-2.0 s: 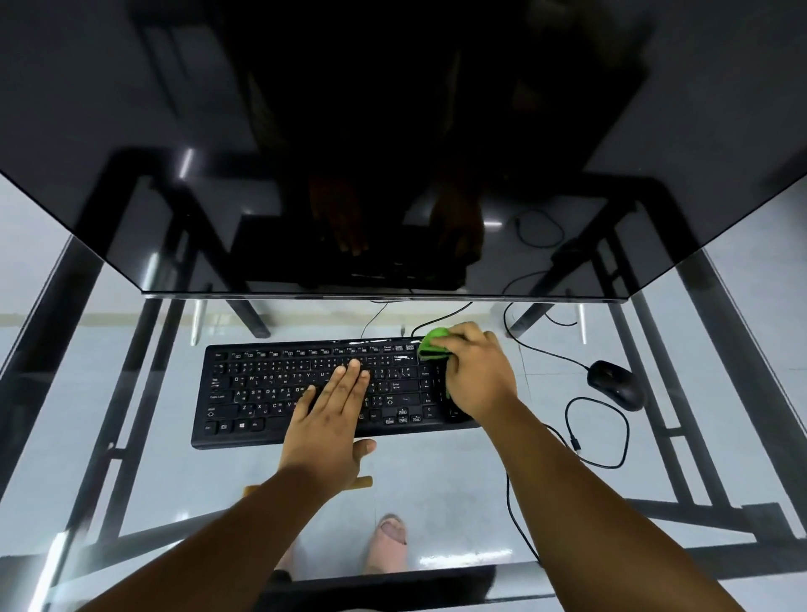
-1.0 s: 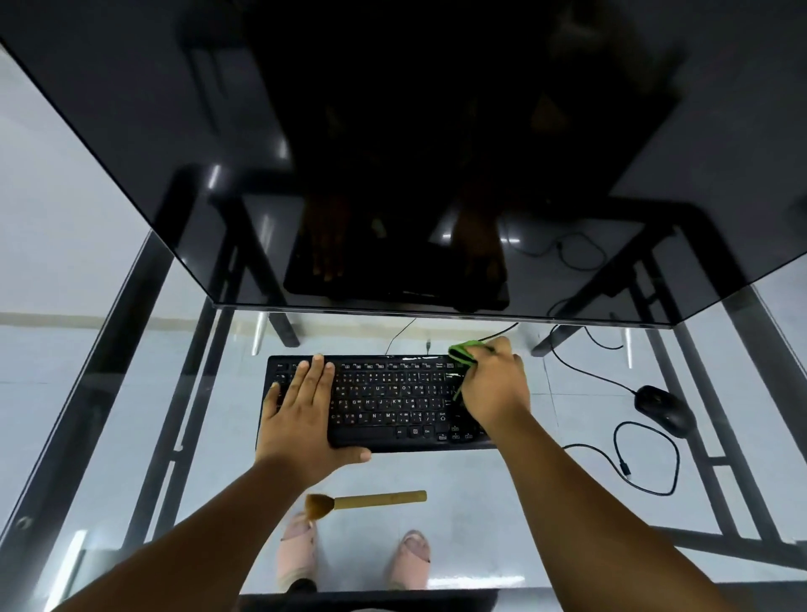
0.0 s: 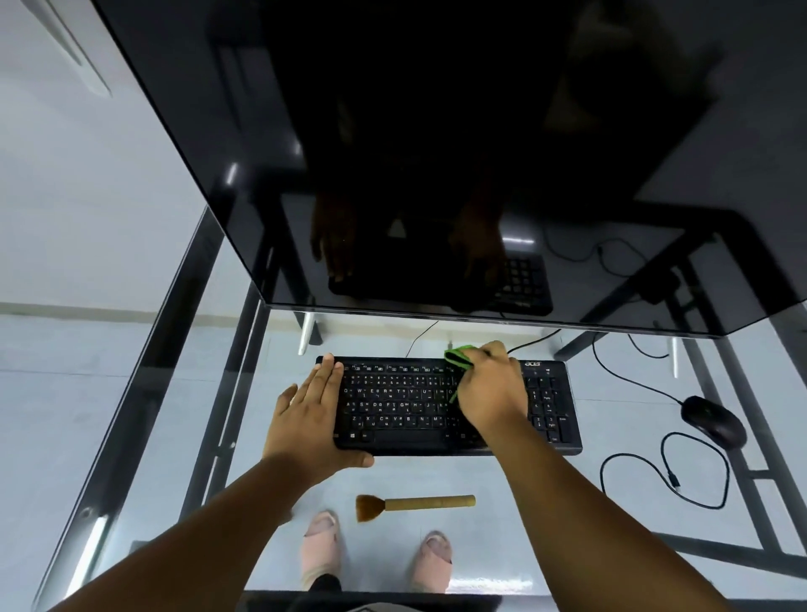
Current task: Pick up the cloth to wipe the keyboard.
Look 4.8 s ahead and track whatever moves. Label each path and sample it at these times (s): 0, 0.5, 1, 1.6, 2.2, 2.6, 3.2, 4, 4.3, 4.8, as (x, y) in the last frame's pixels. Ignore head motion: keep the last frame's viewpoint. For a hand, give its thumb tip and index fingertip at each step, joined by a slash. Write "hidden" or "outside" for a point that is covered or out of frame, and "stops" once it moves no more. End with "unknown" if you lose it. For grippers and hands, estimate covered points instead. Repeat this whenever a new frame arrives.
green cloth with black edge: (459, 361) (422, 360) (390, 361) (410, 348) (360, 352) (372, 355) (377, 363) (466, 423) (413, 431) (489, 421)
left hand: (378, 451)/(334, 356) (358, 450)/(320, 355) (353, 451)/(312, 357) (352, 451)/(309, 357) (346, 450)/(306, 360) (343, 451)/(305, 360) (340, 450)/(304, 361) (402, 459)/(361, 372) (392, 475)/(351, 381) (387, 434)/(360, 384)
right hand: (477, 371)/(464, 350) (437, 368)/(427, 347) (407, 370)/(383, 349) (397, 346)/(408, 342) (361, 358)/(371, 348) (371, 358)/(368, 340) (396, 374)/(370, 356) (491, 442)/(455, 434) (433, 453)/(400, 443) (510, 450)/(482, 425)

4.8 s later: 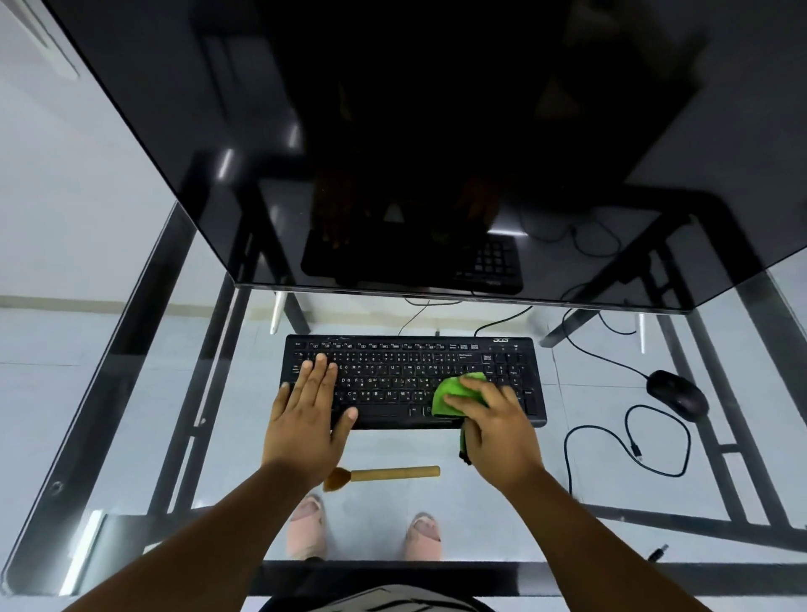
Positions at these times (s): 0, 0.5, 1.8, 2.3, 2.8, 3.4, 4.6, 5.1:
green cloth with black edge: (455, 395) (469, 362) (425, 359) (409, 404) (383, 384) (336, 333) (378, 344) (439, 338)
left hand: (352, 406)/(329, 360) (360, 406)/(346, 364) (407, 375)/(379, 310) (383, 403)/(375, 398) (329, 366)/(327, 343) (287, 383)/(291, 341) (296, 380)/(287, 343) (367, 384)/(355, 341)
right hand: (475, 422)/(449, 399) (489, 382)/(469, 358) (443, 359)/(460, 340) (423, 387)/(426, 389) (378, 403)/(375, 346) (336, 341)/(341, 306) (381, 367)/(384, 324) (442, 356)/(444, 319)

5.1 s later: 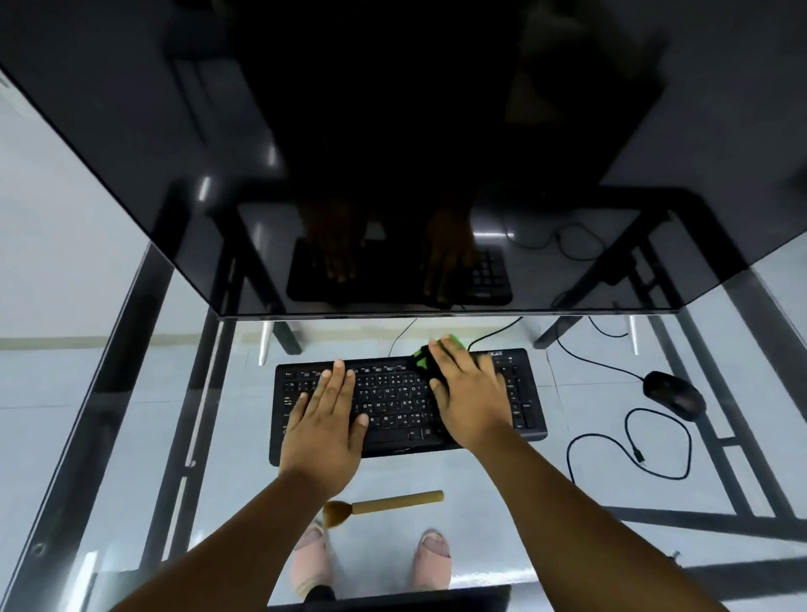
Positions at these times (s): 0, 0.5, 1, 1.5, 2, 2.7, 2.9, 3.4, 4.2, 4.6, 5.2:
green cloth with black edge: (432, 357) (479, 355) (484, 361) (487, 363) (481, 392) (398, 444) (444, 438) (358, 446) (336, 448) (311, 455) (357, 424)
left hand: (362, 413)/(347, 367) (419, 440)/(353, 366) (432, 452)/(372, 359) (431, 452)/(372, 358) (429, 452)/(373, 364) (300, 444)/(290, 398) (298, 444)/(291, 397) (269, 457)/(266, 407) (258, 465)/(253, 417) (258, 464)/(252, 416) (289, 454)/(280, 404)
right hand: (436, 376)/(436, 337) (483, 374)/(484, 342) (490, 381)/(490, 350) (498, 385)/(488, 355) (492, 421)/(475, 388) (421, 472)/(380, 454) (464, 465)/(425, 448) (383, 474)/(343, 462) (357, 474)/(322, 464) (332, 483)/(293, 471) (369, 451)/(343, 420)

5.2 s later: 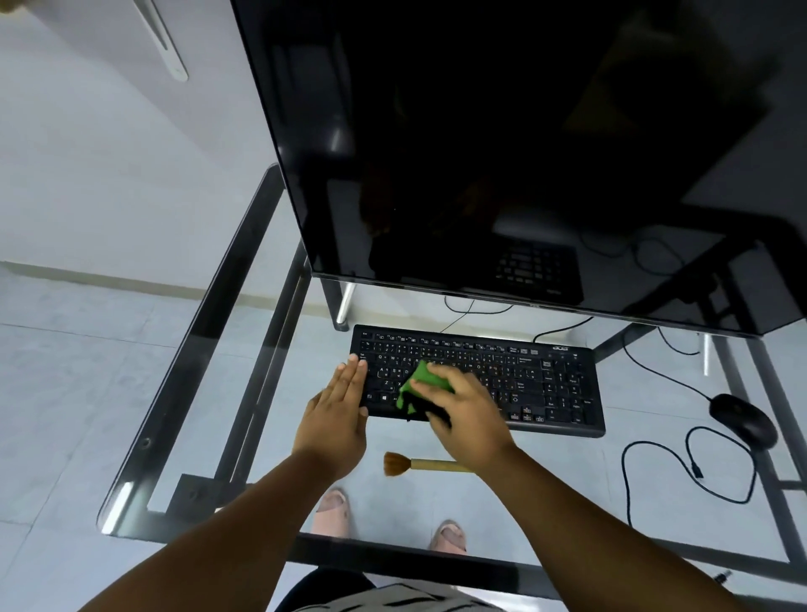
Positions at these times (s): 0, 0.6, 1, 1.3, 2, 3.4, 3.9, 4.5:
green cloth with black edge: (425, 389) (495, 413) (540, 416) (585, 393) (550, 364) (453, 342) (458, 370) (467, 369)
left hand: (361, 403)/(359, 357) (409, 399)/(393, 348) (467, 416)/(442, 345) (471, 421)/(441, 337) (473, 422)/(442, 336) (396, 410)/(370, 336) (400, 353)/(406, 340) (446, 349)/(433, 359)
right hand: (432, 416)/(414, 382) (507, 441)/(488, 405) (547, 443)/(536, 407) (581, 415)/(589, 381) (555, 387)/(553, 354) (462, 360)/(460, 328) (477, 390)/(490, 391) (490, 397)/(501, 384)

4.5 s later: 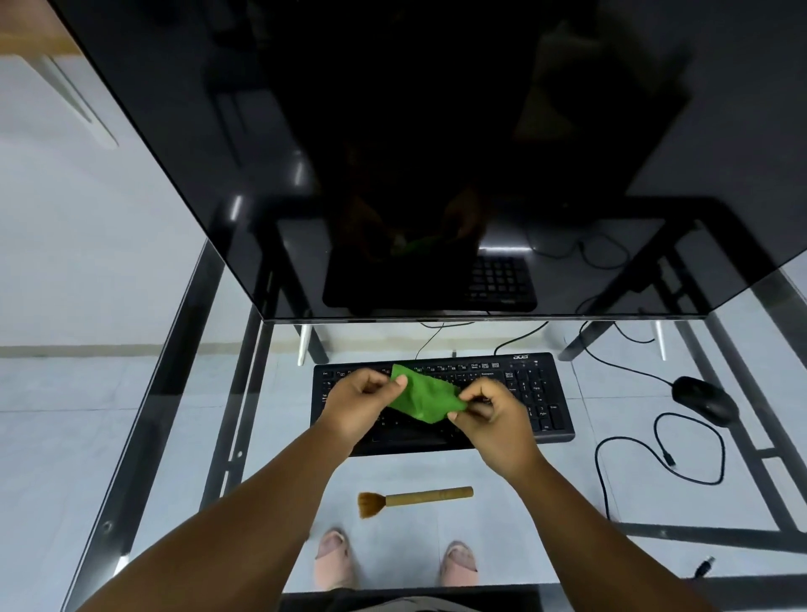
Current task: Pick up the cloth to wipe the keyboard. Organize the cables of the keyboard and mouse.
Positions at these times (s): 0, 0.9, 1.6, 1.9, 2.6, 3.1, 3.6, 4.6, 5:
green cloth with black edge: (426, 396) (424, 407) (420, 423) (391, 463) (381, 513) (377, 519) (370, 498) stops
black keyboard: (439, 404) (439, 404) (439, 404) (439, 404) (439, 404) (439, 404) (437, 405) (439, 387) (437, 360)
wooden-handled brush: (416, 497) (416, 497) (416, 497) (416, 497) (445, 514) (432, 519) stops
left hand: (403, 379)/(393, 390) (409, 406)/(395, 378) (405, 402)/(411, 388) (369, 434)/(376, 419) (377, 520)/(372, 478) (366, 526)/(348, 486) (353, 475)/(315, 440) (371, 432)/(323, 385) (370, 397)/(331, 357)
right hand: (454, 419)/(462, 406) (456, 410)/(467, 381) (477, 401)/(481, 375) (441, 477)/(435, 454) (437, 520)/(450, 516) (422, 522)/(438, 518) (453, 466)/(464, 444) (503, 438)/(550, 366) (498, 404)/(536, 340)

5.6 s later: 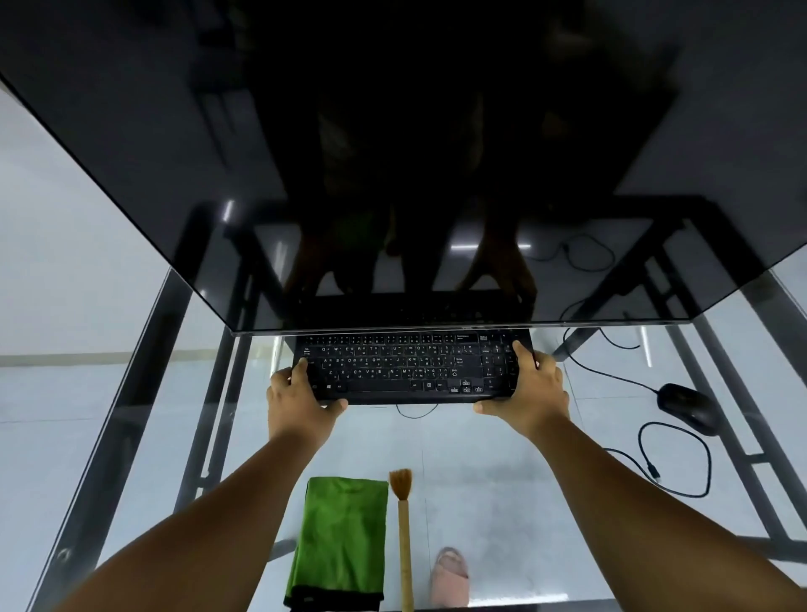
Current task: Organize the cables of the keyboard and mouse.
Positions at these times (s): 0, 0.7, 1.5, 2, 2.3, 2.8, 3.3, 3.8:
black wired mouse: (690, 409) (690, 409) (646, 369) (619, 344) (617, 343) (624, 350) stops
black USB cable: (667, 490) (667, 490) (667, 490) (667, 490) (667, 490) (667, 490) (599, 458) (577, 383)
left hand: (343, 401)/(301, 361) (516, 394)/(490, 349) (533, 388)/(505, 345) (509, 385)/(478, 344) (509, 385)/(477, 343) (527, 410)/(492, 364) (528, 441)/(511, 401) (560, 447)/(569, 462)
right hand: (474, 406)/(518, 342) (600, 386)/(614, 346) (636, 384)/(649, 355) (600, 352)/(623, 346) (594, 351)/(623, 344) (629, 375)/(634, 367) (594, 468)/(599, 461) (586, 385)/(593, 390)

